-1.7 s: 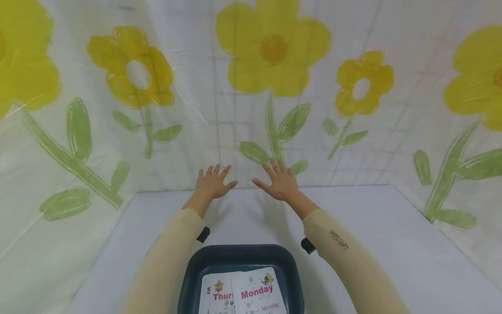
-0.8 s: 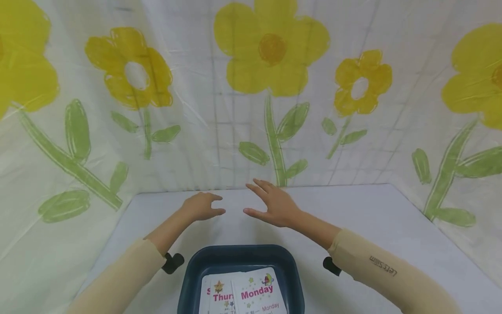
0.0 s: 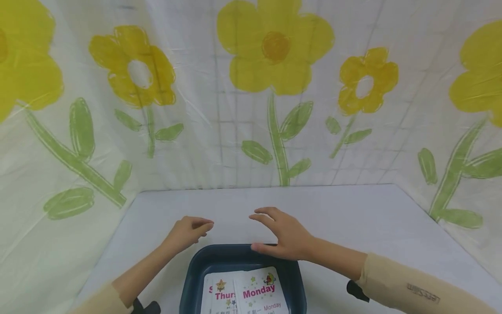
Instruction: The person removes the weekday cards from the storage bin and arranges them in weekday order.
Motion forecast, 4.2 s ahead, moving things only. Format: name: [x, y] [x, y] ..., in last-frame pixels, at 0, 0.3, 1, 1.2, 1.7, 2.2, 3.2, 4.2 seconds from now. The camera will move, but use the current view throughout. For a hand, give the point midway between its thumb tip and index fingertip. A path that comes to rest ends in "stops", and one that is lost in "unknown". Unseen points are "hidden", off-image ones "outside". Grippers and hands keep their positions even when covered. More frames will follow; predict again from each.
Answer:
Monday card: [261, 296] [261, 296] [261, 296] [261, 296] [261, 296] [260, 295] [260, 295] [258, 286]
left hand: [209, 226] [204, 237] [196, 255] [195, 260] [193, 266] [193, 269] stops
right hand: [247, 233] [245, 263] [243, 284] [243, 289] [245, 297] [244, 299] [243, 303] [240, 292]

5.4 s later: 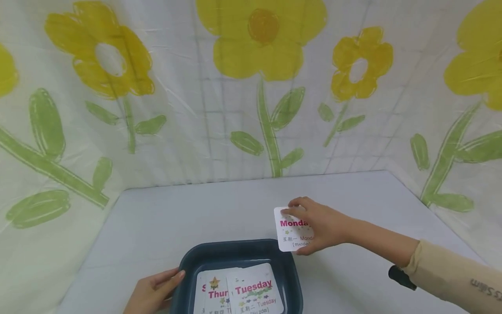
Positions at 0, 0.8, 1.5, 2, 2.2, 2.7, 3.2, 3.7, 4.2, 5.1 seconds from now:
Monday card: [297, 229] [311, 215] [297, 201] stops
right hand: [286, 233] [300, 219] [289, 205] [290, 206] [290, 207] [289, 205] [284, 212] [264, 226] [248, 247] [238, 294]

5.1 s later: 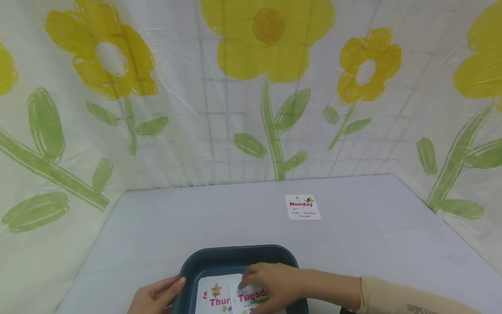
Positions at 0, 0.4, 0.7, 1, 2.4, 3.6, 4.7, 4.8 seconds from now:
Tuesday card: [258, 299] [257, 299] [257, 300] [256, 299] [257, 295] [284, 259] [331, 231] [333, 229]
right hand: [241, 302] [239, 310] [240, 310] [239, 309] [239, 306] [270, 269] [319, 237] [321, 235]

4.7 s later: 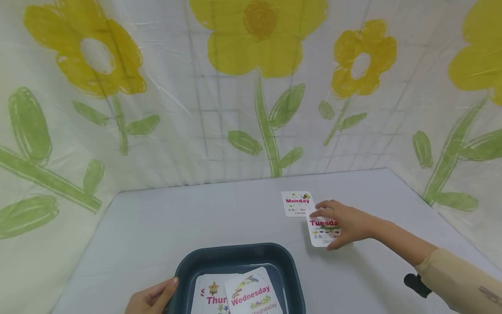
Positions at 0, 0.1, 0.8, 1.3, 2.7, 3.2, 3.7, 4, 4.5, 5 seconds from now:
Tuesday card: [327, 229] [329, 226] [333, 206] stops
right hand: [315, 234] [317, 232] [322, 212] [321, 206] [319, 211] [317, 227] [301, 234] [288, 236] [259, 244] [247, 273]

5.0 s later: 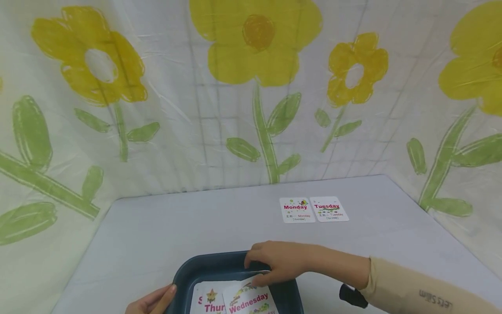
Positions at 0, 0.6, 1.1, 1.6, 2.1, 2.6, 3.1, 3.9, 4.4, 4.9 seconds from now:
Wednesday card: [251, 305] [251, 305] [251, 305] [251, 306] [251, 306] [248, 304] [243, 295] [265, 265] [286, 254] [299, 242]
right hand: [245, 278] [238, 301] [235, 309] [235, 311] outside [231, 311] [230, 304] [252, 273] [275, 261] [290, 249]

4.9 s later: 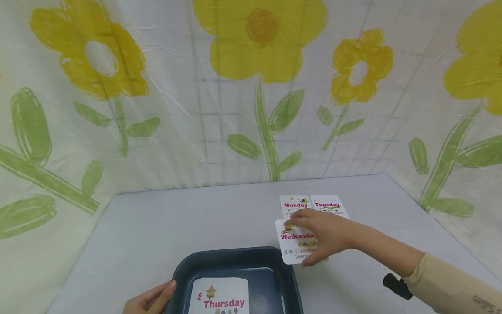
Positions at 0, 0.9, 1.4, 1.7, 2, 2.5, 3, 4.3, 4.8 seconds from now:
Wednesday card: [300, 241] [320, 230] [323, 229] [325, 229] [331, 226] [341, 223] [351, 219] [362, 205] [361, 206]
right hand: [290, 247] [310, 233] [312, 233] [315, 233] [322, 230] [331, 226] [340, 222] [350, 210] [349, 211]

